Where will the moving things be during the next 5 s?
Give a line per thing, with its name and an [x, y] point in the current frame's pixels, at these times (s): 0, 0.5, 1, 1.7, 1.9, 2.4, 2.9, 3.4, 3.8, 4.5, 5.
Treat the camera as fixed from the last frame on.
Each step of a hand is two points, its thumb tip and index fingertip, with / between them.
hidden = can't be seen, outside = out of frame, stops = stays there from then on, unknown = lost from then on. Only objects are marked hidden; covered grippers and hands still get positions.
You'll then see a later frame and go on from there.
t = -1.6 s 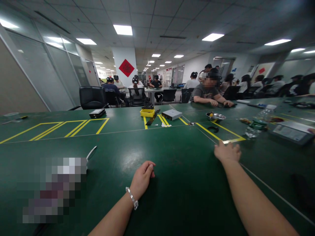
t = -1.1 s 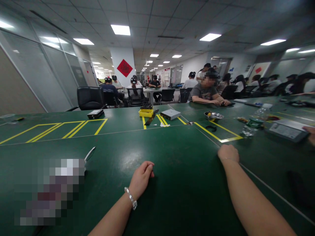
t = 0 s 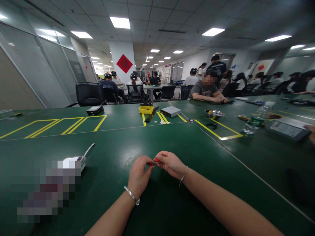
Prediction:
small silver metal connector: [153, 163] [149, 164] [147, 163] [195, 155] [204, 153] [229, 149] [229, 149] [225, 147] [223, 146] [188, 153] [149, 161]
small orange plastic piece: [156, 160] [152, 161] [149, 160] [198, 153] [207, 152] [231, 149] stops
left hand: [154, 159]/[155, 157] [151, 157]/[151, 156] [150, 156]/[149, 153] [154, 160]/[154, 153] [154, 161]/[155, 155] [152, 161]/[153, 151] [154, 161]/[153, 152] [154, 161]/[153, 152] [154, 161]/[152, 153] [156, 158]/[156, 154] [151, 151]/[153, 159]
right hand: [159, 150]/[160, 151] [155, 154]/[156, 153] [153, 154]/[151, 155] unknown

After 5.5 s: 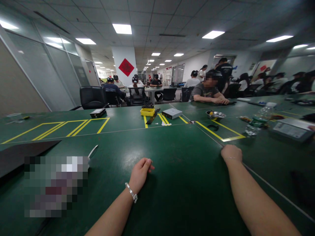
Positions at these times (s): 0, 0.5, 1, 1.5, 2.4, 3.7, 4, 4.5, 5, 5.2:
small silver metal connector: [150, 161] [150, 161] [151, 161] [153, 161] [150, 161] hidden [227, 149] [227, 149] [224, 148] [224, 147]
small orange plastic piece: [210, 151] [188, 152] [163, 154] [158, 157] [153, 159] hidden [229, 149] stops
left hand: [154, 152]/[155, 158] [154, 156]/[153, 153] [154, 154]/[154, 155] [155, 157]/[154, 153] [154, 156]/[153, 155] [156, 162]/[154, 153] [157, 162]/[152, 148] unknown

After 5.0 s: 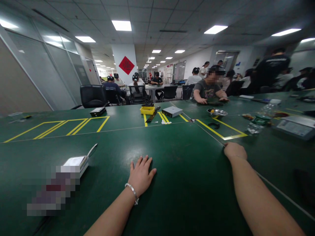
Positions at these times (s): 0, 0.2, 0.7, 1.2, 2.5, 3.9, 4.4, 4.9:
small silver metal connector: [225, 146] [224, 145] hidden hidden [150, 162] [147, 162] [180, 138] [228, 147]
small orange plastic piece: [229, 148] [229, 148] [229, 148] [229, 148] [153, 161] [150, 159] [181, 135] hidden
left hand: [156, 162]/[154, 152] [156, 161]/[154, 152] [155, 159]/[154, 153] [155, 156]/[156, 160] [153, 157]/[154, 155] [152, 156]/[151, 155] [155, 159]/[151, 150] [154, 160]/[153, 154]
right hand: [228, 140]/[225, 140] [227, 139]/[225, 137] [192, 133]/[190, 132] [172, 144]/[169, 137] [156, 153]/[156, 152] [155, 152]/[151, 153] [182, 131]/[182, 130] [230, 139]/[231, 140]

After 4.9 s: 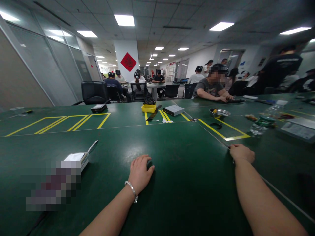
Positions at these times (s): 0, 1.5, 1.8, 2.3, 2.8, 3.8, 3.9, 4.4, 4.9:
small silver metal connector: [229, 148] [225, 147] [226, 146] [200, 151] [156, 161] [153, 158] [151, 158] stops
small orange plastic piece: hidden hidden hidden [232, 151] [232, 151] [196, 139] [191, 141] [154, 156] [154, 157]
left hand: [154, 159]/[153, 152] [156, 161]/[157, 152] [156, 161]/[157, 152] [156, 156]/[156, 152] [156, 154]/[158, 161] [155, 153]/[156, 150] [155, 154]/[155, 149] [151, 149]/[154, 158] [152, 150]/[153, 153]
right hand: [232, 140]/[233, 141] [228, 140]/[227, 139] [228, 138]/[227, 137] [177, 139]/[175, 138] [162, 154]/[158, 148] [198, 135]/[195, 134] [180, 139]/[178, 138] [158, 148]/[159, 147] [158, 148]/[157, 149]

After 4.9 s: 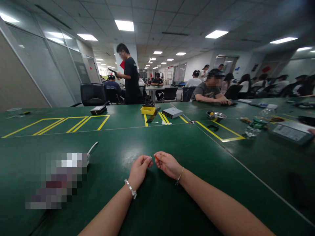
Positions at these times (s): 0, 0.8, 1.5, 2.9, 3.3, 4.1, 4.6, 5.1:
small silver metal connector: [151, 158] [151, 160] [150, 159] hidden [229, 151] [229, 151] hidden hidden
small orange plastic piece: [156, 157] [153, 157] [151, 157] hidden [231, 152] stops
left hand: [152, 151]/[153, 154] [153, 154]/[153, 151] [152, 154]/[152, 152] [158, 165]/[157, 156] stops
right hand: [159, 148]/[158, 150] [156, 151]/[156, 149] [154, 156]/[152, 149] [230, 142]/[228, 143] [210, 132]/[209, 129] [209, 135]/[205, 131] unknown

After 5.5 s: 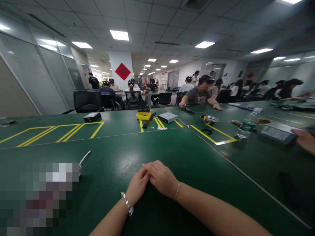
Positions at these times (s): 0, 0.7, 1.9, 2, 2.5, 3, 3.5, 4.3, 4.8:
small silver metal connector: hidden [149, 168] [146, 168] [147, 167] [146, 168] [149, 169] [148, 168] [146, 168] [179, 146]
small orange plastic piece: [225, 155] hidden [150, 167] [151, 167] [151, 167] [151, 166] [149, 166] [147, 165] [181, 143]
left hand: [154, 163]/[157, 163] [152, 161]/[153, 162] [150, 162]/[150, 160] [150, 162]/[150, 159] [150, 163]/[150, 160] [152, 164]/[152, 162] stops
right hand: [151, 169]/[143, 160] [223, 146]/[224, 146] [151, 161]/[153, 159] [153, 158]/[154, 158] [153, 159]/[155, 158] [152, 157]/[152, 158] [152, 157]/[151, 158] [152, 158]/[149, 158] [182, 137]/[180, 136]

